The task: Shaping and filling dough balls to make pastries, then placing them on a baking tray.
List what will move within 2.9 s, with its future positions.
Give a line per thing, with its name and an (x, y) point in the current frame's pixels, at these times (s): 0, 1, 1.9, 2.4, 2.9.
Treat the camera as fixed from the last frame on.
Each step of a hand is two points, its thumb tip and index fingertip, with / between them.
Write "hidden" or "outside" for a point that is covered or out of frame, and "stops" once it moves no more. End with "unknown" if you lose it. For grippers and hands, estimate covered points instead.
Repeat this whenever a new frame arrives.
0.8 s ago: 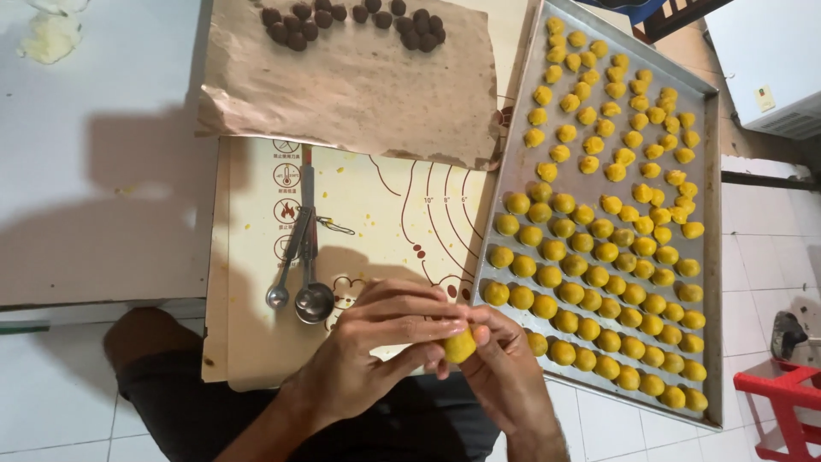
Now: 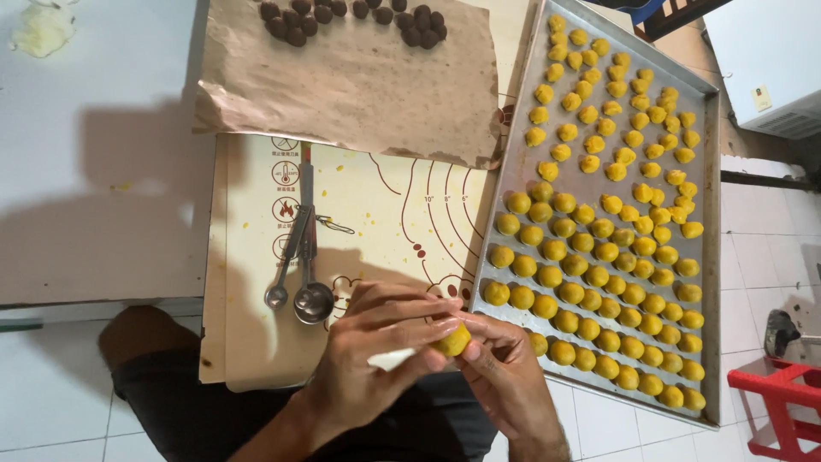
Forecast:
yellow dough ball: (453, 340) (450, 334) (452, 337) (532, 374) (553, 405)
left hand: (451, 352)/(456, 326) (452, 345)/(460, 324) (463, 357)/(471, 323) (540, 383)/(563, 355) (553, 417)/(589, 395)
right hand: (467, 347)/(441, 318) (467, 349)/(447, 318) (473, 347)/(441, 315) (532, 390)/(511, 339) (546, 419)/(522, 379)

